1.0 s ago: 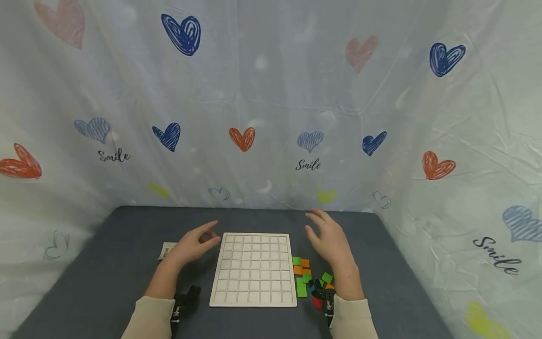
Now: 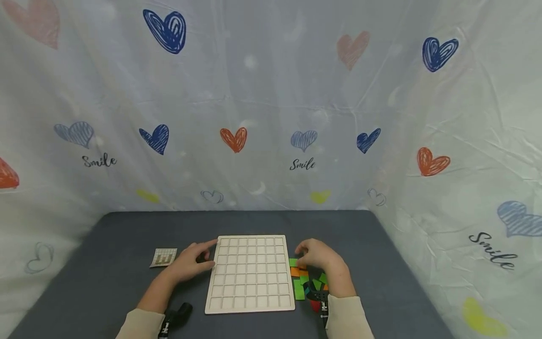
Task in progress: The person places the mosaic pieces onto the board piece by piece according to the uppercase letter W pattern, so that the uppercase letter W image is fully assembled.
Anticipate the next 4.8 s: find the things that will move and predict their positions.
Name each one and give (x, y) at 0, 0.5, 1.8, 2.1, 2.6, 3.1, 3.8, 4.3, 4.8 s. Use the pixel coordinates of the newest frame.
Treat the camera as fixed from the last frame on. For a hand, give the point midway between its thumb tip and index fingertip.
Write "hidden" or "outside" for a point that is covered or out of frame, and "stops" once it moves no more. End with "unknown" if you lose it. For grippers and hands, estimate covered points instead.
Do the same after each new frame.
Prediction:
green square tile: (294, 263) (293, 262) (289, 242) (281, 244) (271, 254) stops
right hand: (293, 260) (293, 262) (288, 244) (281, 245) (270, 255) (271, 260) (270, 260) (288, 246) (310, 242)

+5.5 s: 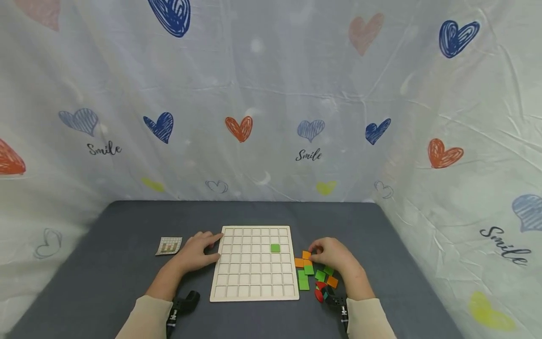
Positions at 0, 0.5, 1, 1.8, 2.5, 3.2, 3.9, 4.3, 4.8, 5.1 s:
orange square tile: (307, 255) (307, 252) (309, 249) (298, 235) (277, 258) stops
right hand: (306, 257) (307, 253) (311, 251) (299, 239) (280, 258) (277, 260) (280, 255) (295, 251) (309, 270) (309, 273)

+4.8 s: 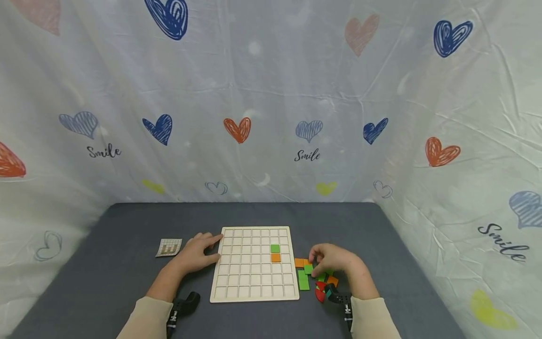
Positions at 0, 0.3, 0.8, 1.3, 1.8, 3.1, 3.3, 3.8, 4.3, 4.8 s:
green square tile: (308, 269) (308, 268) (311, 249) (299, 244) (282, 258) (275, 268) stops
right hand: (309, 270) (309, 273) (312, 253) (298, 247) (281, 261) (277, 274) (277, 272) (277, 267) (313, 275) (320, 289)

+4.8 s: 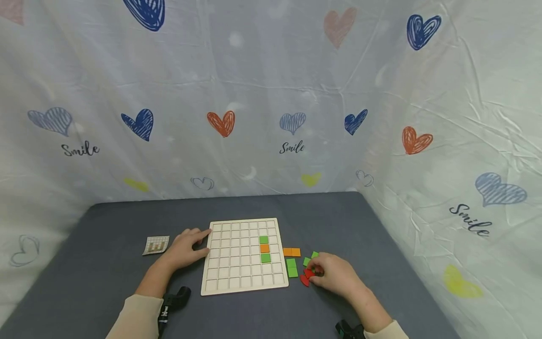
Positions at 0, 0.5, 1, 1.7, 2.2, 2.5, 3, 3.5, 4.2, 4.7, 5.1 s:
red quarter-circle tile: (309, 273) (294, 247) (257, 256) (250, 258) (250, 255) (253, 256) (268, 258) (265, 268) stops
right hand: (307, 276) (290, 252) (277, 254) (250, 261) (254, 262) (254, 255) (267, 259) (269, 270) (265, 268) (275, 259) (289, 246)

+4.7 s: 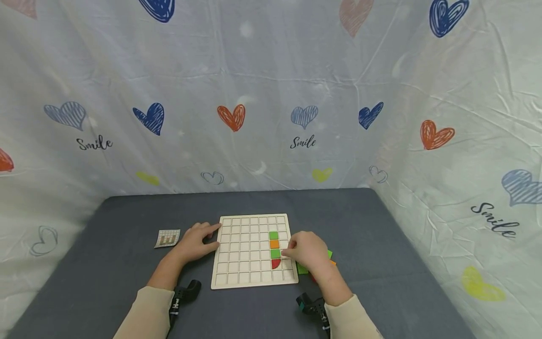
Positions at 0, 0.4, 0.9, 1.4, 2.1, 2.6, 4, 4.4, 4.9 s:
green square tile: (329, 253) (329, 253) (329, 253) (325, 251) (322, 234) (305, 229) (266, 266) stops
right hand: (285, 256) (300, 243) (319, 248) (327, 254) (323, 238) (305, 231) (265, 268) stops

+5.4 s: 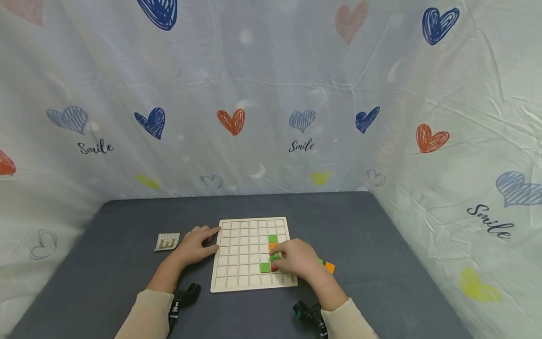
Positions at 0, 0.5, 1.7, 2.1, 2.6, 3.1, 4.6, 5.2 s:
orange square tile: hidden hidden (303, 237) (283, 236) (258, 255) (254, 268) stops
right hand: (269, 261) (291, 245) (301, 239) (280, 238) (257, 257) (253, 269) (290, 255) (298, 259)

